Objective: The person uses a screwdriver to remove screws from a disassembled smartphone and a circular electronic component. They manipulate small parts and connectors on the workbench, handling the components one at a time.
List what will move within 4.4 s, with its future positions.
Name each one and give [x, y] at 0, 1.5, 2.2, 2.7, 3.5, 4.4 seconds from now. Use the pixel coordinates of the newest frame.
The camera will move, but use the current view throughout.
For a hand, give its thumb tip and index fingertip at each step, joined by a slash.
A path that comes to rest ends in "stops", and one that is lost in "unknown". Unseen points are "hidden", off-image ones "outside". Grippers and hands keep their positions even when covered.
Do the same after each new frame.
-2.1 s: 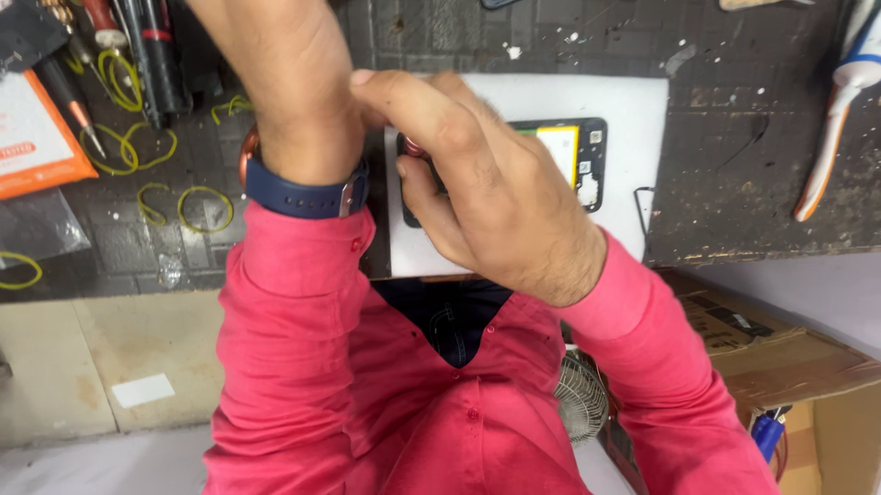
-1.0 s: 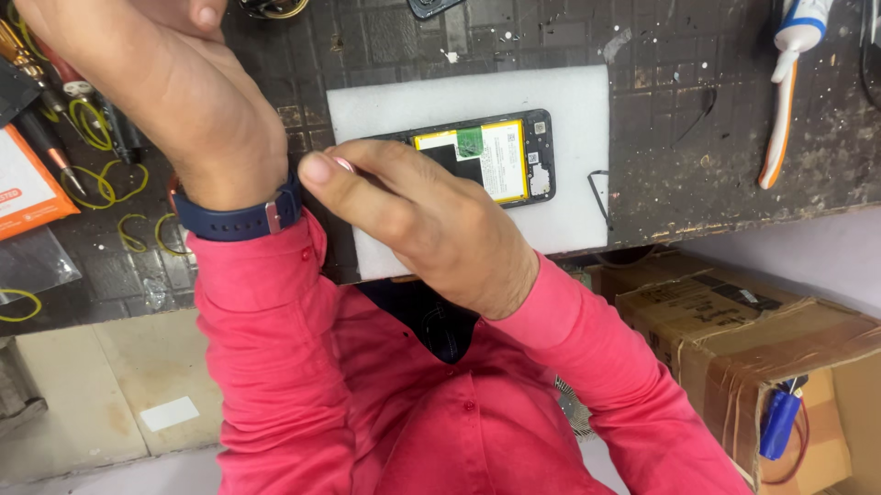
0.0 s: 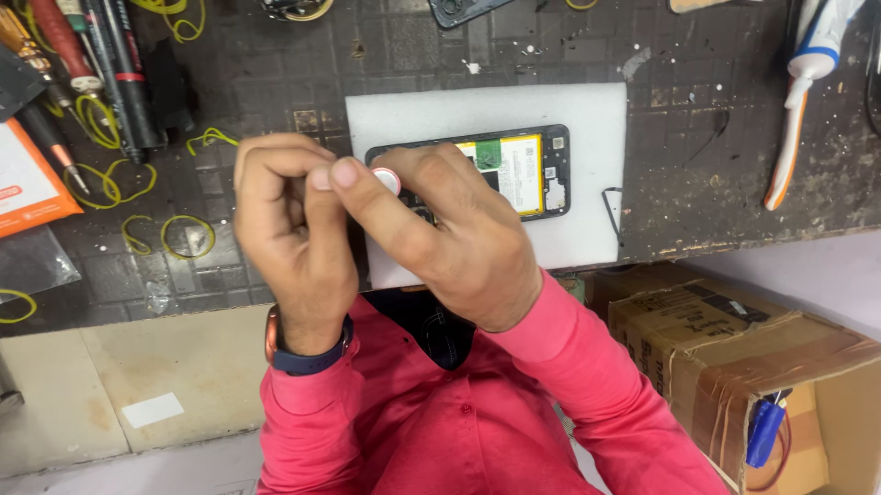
red metal precision screwdriver: [387, 182] [688, 56] [703, 40] [506, 158] [478, 166] [418, 223]
right hand: [380, 196]/[346, 173] [639, 43]/[758, 41] [673, 57]/[824, 28] [468, 186]/[553, 70] [446, 197]/[510, 83] [424, 245]/[416, 219]

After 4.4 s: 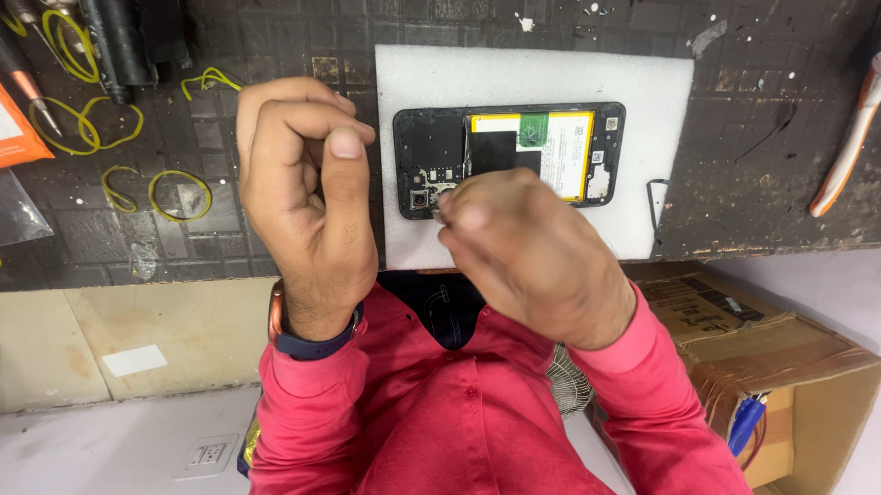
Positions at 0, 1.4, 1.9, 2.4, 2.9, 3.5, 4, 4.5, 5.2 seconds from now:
red metal precision screwdriver: [445, 206] [449, 226] [468, 218] [439, 221] [441, 220] [444, 219] hidden hidden [447, 218]
right hand: [446, 230]/[448, 203] [432, 245]/[414, 229] [426, 220]/[465, 204] [448, 242]/[492, 209] [447, 263]/[413, 244] [451, 246]/[498, 200] [452, 237]/[503, 189] [451, 244]/[532, 210] [448, 258]/[516, 226]

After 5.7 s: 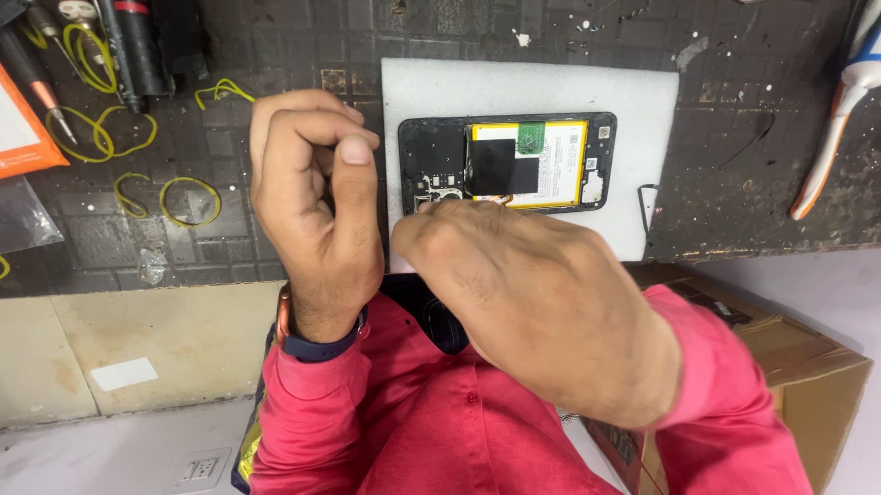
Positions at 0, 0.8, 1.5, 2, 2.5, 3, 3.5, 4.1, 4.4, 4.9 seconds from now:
red metal precision screwdriver: [452, 238] [451, 262] [446, 262] [427, 279] [478, 232] [673, 28] [627, 29] [614, 37] [627, 63] [517, 90]
left hand: [354, 133]/[361, 147] [354, 133]/[361, 143] [354, 131]/[361, 145] [352, 131]/[359, 146] [353, 129]/[360, 143] [357, 135]/[363, 145] [358, 131]/[365, 144] [356, 129]/[363, 143] [355, 131]/[361, 145] [370, 137]/[388, 136]
right hand: [443, 279]/[420, 239] [426, 239]/[406, 237] [409, 243]/[436, 270] [406, 279]/[412, 296] [471, 226]/[489, 206] [625, 49]/[790, 12] [637, 42]/outside [647, 15]/outside [588, 74]/[829, 0] [460, 114]/[589, 42]

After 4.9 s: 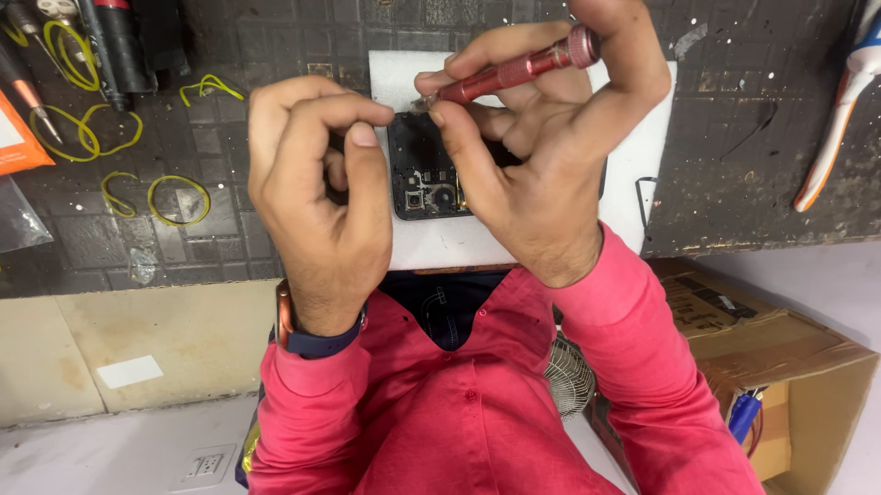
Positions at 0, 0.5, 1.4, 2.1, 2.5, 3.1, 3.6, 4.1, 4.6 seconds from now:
red metal precision screwdriver: [507, 74] [502, 75] [458, 111] [386, 101] [406, 98] [375, 100] [400, 92] [391, 103] [385, 97]
left hand: [359, 128]/[377, 126] [353, 143]/[376, 106] [352, 147]/[383, 114] [332, 164]/[352, 104] [329, 166]/[350, 111] [322, 161]/[348, 117] [328, 163]/[360, 122] stops
right hand: [451, 102]/[579, 20] [449, 95]/[579, 25] [423, 121]/[468, 62] [374, 123]/[375, 61] [394, 126]/[423, 68] [399, 118]/[407, 86] [389, 119]/[408, 52] [394, 123]/[400, 71] [383, 110]/[409, 51]

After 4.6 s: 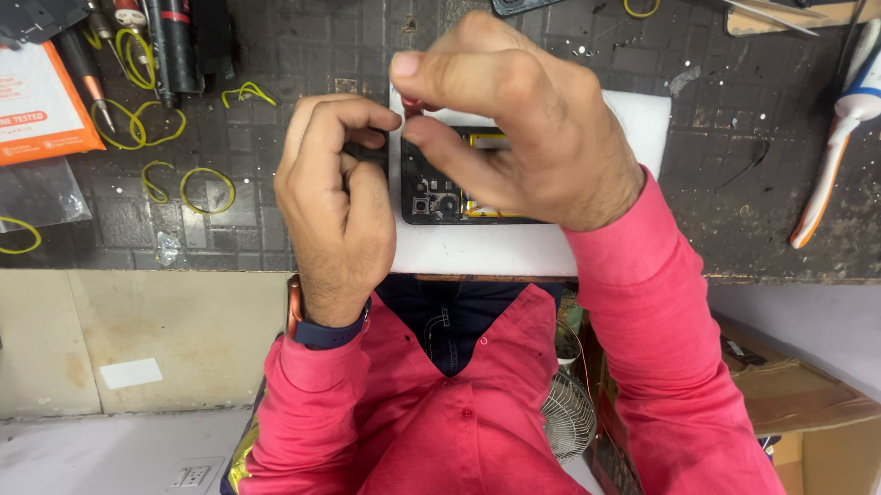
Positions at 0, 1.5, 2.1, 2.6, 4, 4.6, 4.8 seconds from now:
red metal precision screwdriver: [413, 104] [413, 94] [417, 94] [448, 36] hidden hidden hidden
left hand: [353, 163]/[385, 129] [355, 166]/[383, 129] [356, 169]/[390, 132] [349, 163]/[383, 130] [360, 163]/[402, 118] [361, 163]/[398, 118] [360, 162]/[399, 127]
right hand: [409, 119]/[437, 65] [405, 116]/[427, 51] [407, 124]/[441, 53] [442, 70]/[503, 16] [650, 47]/outside [673, 38]/outside [704, 45]/[753, 19]

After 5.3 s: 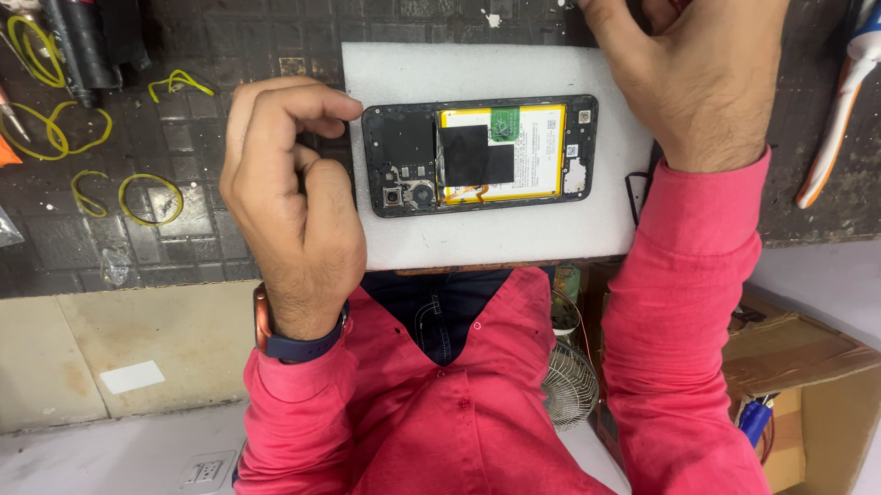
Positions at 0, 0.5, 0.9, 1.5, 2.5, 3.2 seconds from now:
right hand: outside/[655, 31] [628, 12]/[655, 45] [709, 1]/outside [687, 6]/outside [653, 3]/outside [499, 178]/[614, 78]

